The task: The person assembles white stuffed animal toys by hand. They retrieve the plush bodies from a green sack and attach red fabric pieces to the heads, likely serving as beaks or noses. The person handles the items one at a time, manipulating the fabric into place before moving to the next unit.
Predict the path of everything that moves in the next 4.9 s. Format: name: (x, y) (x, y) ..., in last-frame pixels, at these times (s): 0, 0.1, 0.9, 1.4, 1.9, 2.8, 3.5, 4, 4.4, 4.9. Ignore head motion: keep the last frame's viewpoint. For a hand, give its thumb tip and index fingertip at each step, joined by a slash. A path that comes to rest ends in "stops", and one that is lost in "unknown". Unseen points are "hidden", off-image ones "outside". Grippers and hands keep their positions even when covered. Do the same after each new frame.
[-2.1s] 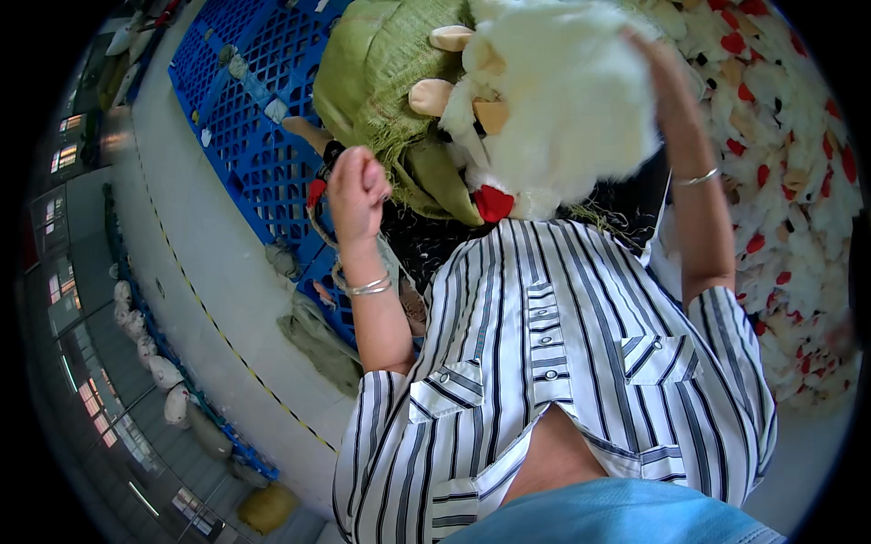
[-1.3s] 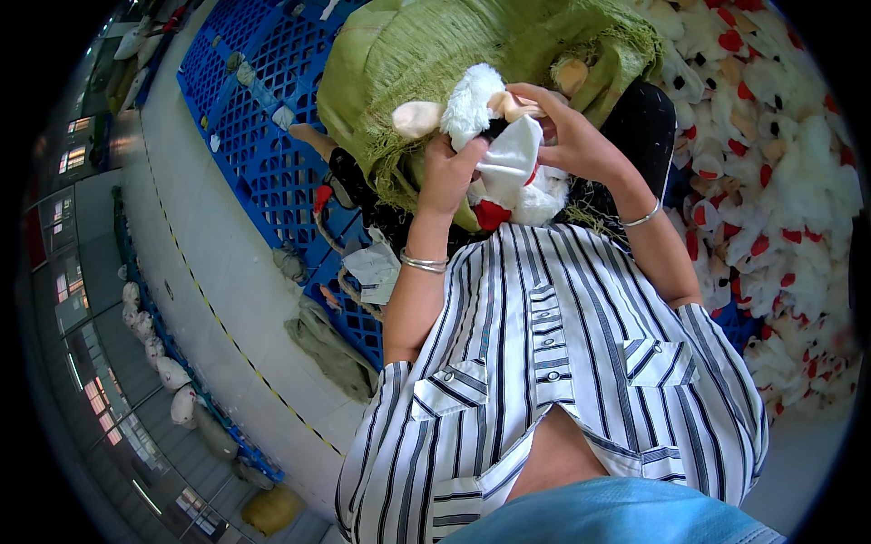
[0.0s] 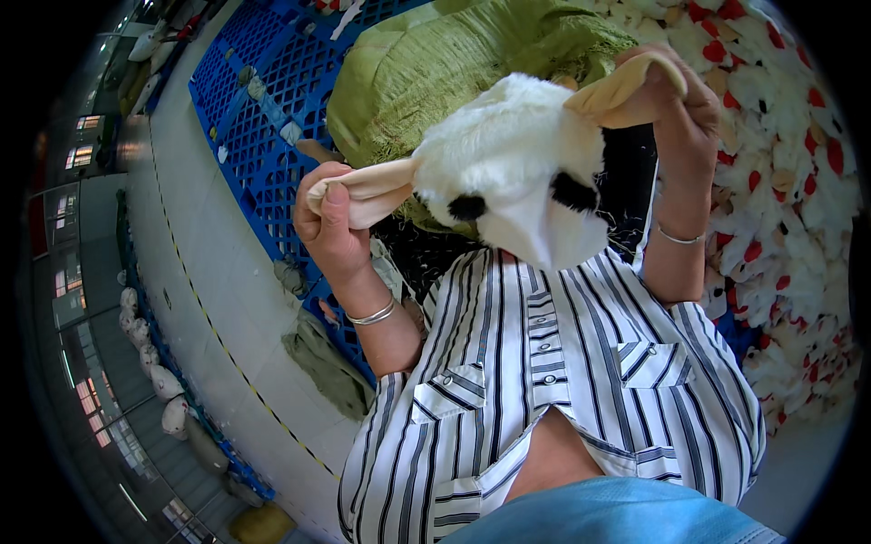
white plush lamb skin: (517, 170) (538, 166) (515, 167) (487, 191) (487, 184) (470, 168) (516, 135) (455, 145) (458, 143) (460, 137)
left hand: (329, 191)/(334, 174) (338, 201)/(342, 190) (500, 167)/(483, 138) (457, 126)/(479, 131) (476, 163)/(487, 157) (416, 132)/(439, 128) (452, 115)/(441, 111) (426, 137)/(416, 132) (429, 180)/(421, 174) (505, 192)/(508, 166)
right hand: (652, 78)/(631, 59) (676, 73)/(651, 46) (591, 105)/(568, 103) (481, 175)/(473, 160) (518, 138)/(514, 127) (531, 118)/(534, 138) (632, 92)/(583, 90) (529, 124)/(525, 128) (507, 196)/(519, 180) (538, 146)/(534, 153)

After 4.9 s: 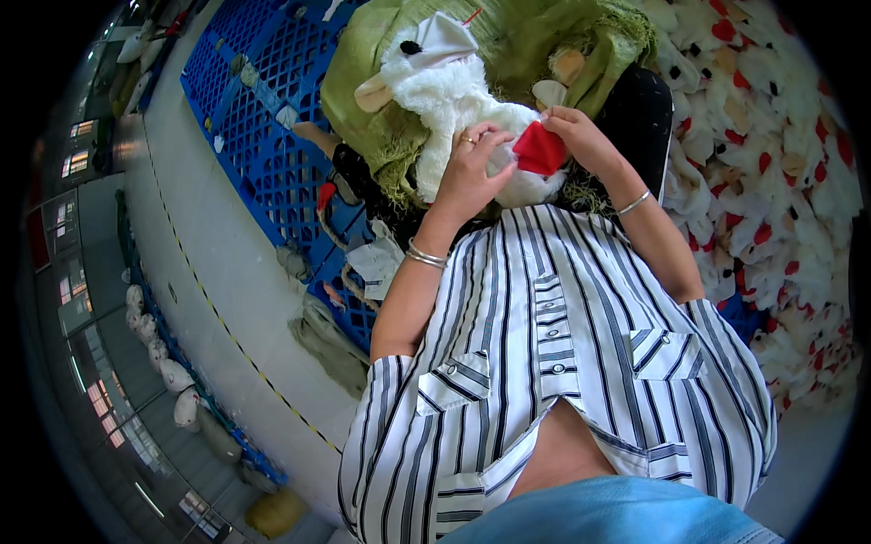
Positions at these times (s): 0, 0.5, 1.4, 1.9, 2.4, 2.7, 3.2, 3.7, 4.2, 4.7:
white plush lamb skin: (460, 112) (464, 110) (471, 112) (470, 113) (459, 102) (459, 108) (458, 108) (463, 116) (483, 99) (504, 117)
left hand: (509, 167)/(511, 140) (501, 119)/(498, 107) (473, 111)/(478, 108) (464, 100)/(466, 100) (499, 113)/(500, 114) (483, 106)/(487, 101) (459, 112)/(467, 97) (467, 104)/(464, 98) (439, 171)/(429, 163) (406, 66)/(414, 57)
right hand: (542, 119)/(538, 126) (535, 92)/(522, 86) (510, 95)/(504, 79) (493, 122)/(503, 106) (512, 93)/(514, 77) (504, 109)/(499, 118) (523, 104)/(518, 93) (493, 94)/(482, 81) outside (463, 71)/(457, 60)

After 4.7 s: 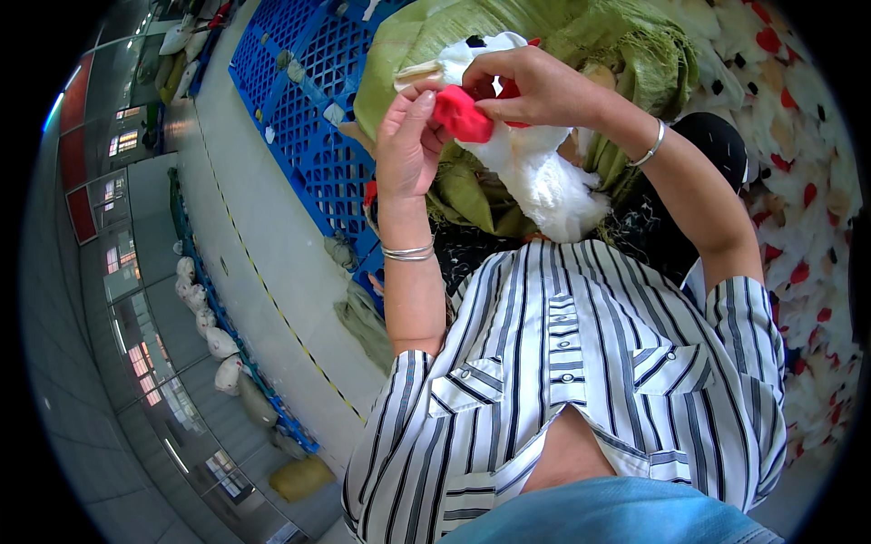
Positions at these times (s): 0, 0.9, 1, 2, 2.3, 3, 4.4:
left hand: (426, 96)/(435, 85) (426, 105)/(424, 91) (431, 105)/(428, 91) (447, 115)/(443, 118) (451, 113)/(445, 112) (435, 112)/(440, 114) (547, 141)/(546, 139)
right hand: (482, 100)/(476, 88) (472, 113)/(473, 91) (471, 112)/(471, 91) (484, 66)/(484, 64) (464, 118)/(482, 127) (465, 121)/(472, 132) unknown

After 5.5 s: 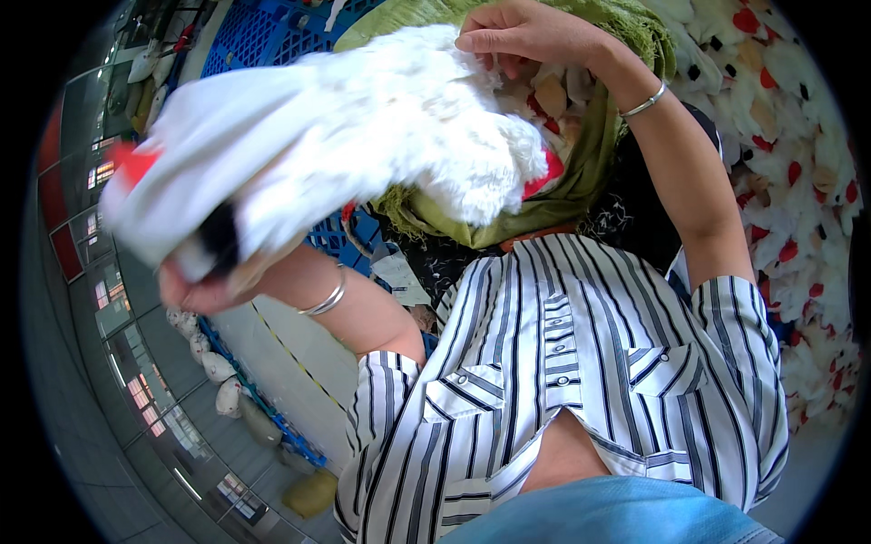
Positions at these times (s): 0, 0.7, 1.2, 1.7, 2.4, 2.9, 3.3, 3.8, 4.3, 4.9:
white plush lamb skin: (347, 136) (491, 162) (500, 164) (514, 125) (442, 129) (510, 140) (514, 150) (490, 137) (480, 150) (432, 89)
left hand: (182, 203)/(177, 146) (401, 83)/(406, 88) (439, 105)/(430, 105) (455, 141)/(446, 110) (276, 181)/(288, 163) (379, 176)/(390, 184) (409, 139)/(408, 128) (406, 100)/(420, 91) (388, 100)/(407, 91) (288, 45)/(301, 42)
right hand: (467, 47)/(483, 63) (446, 64)/(435, 84) (459, 104)/(434, 99) (476, 50)/(457, 40) outside outside (467, 13)/(477, 30) (458, 66)/(459, 64) (441, 117)/(464, 146) outside/(490, 10)

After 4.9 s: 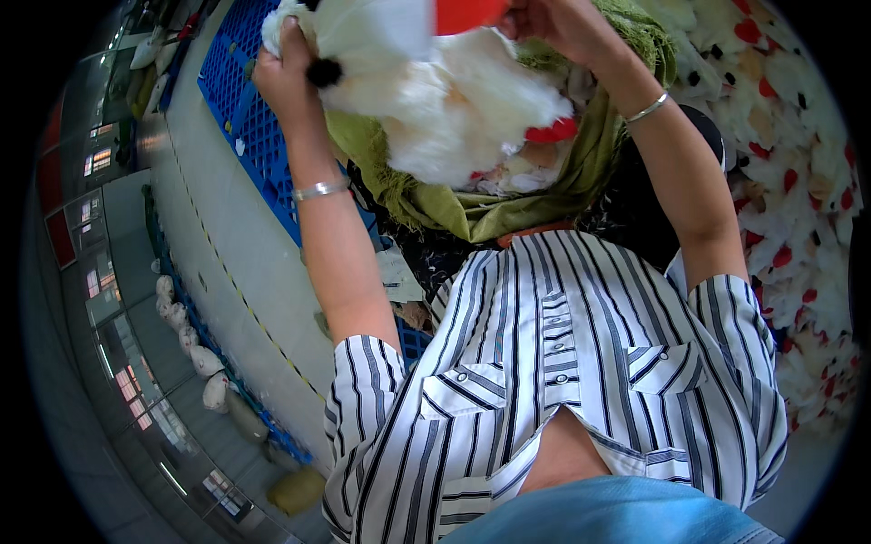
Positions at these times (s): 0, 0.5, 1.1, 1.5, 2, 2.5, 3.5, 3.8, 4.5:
white plush lamb skin: (435, 82) (446, 77) (446, 78) (465, 82) (472, 92) (472, 92) (463, 86) (463, 84) (473, 91)
left hand: (293, 31)/(306, 30) (453, 82)/(446, 68) (466, 80)/(450, 57) (450, 47)/(442, 42) (442, 45)/(442, 39) (451, 44)/(447, 33) (443, 57)/(443, 44) (386, 58)/(392, 48) (416, 49)/(429, 45)
right hand: outside/(497, 6) outside/(498, 21) (473, 34)/(474, 37) outside/(483, 13) (463, 40)/(456, 33) (467, 38)/(457, 32) (475, 25)/(468, 9) (488, 10)/(491, 3) (461, 48)/(449, 28)

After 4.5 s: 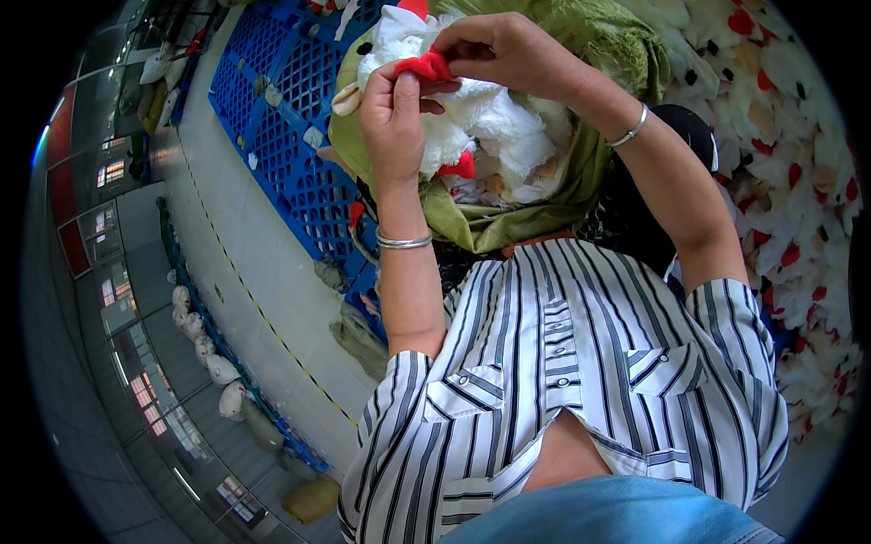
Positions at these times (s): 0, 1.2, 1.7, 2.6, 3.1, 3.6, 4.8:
white plush lamb skin: (465, 109) (483, 101) (479, 112) (485, 109) (395, 158) hidden hidden
green woven sack: (501, 109) (501, 109) (501, 109) (501, 109) (501, 109) (501, 109) (474, 114)
left hand: (409, 72)/(422, 66) (389, 116)/(397, 113) (386, 91)/(390, 86) (412, 100)/(407, 91) (247, 163)/(277, 97) (511, 179)/(509, 170) (550, 178)/(535, 174)
right hand: (452, 68)/(440, 49) outside/(509, 1) (439, 100)/(430, 84) (476, 36)/(479, 44) (460, 185)/(425, 144) unknown

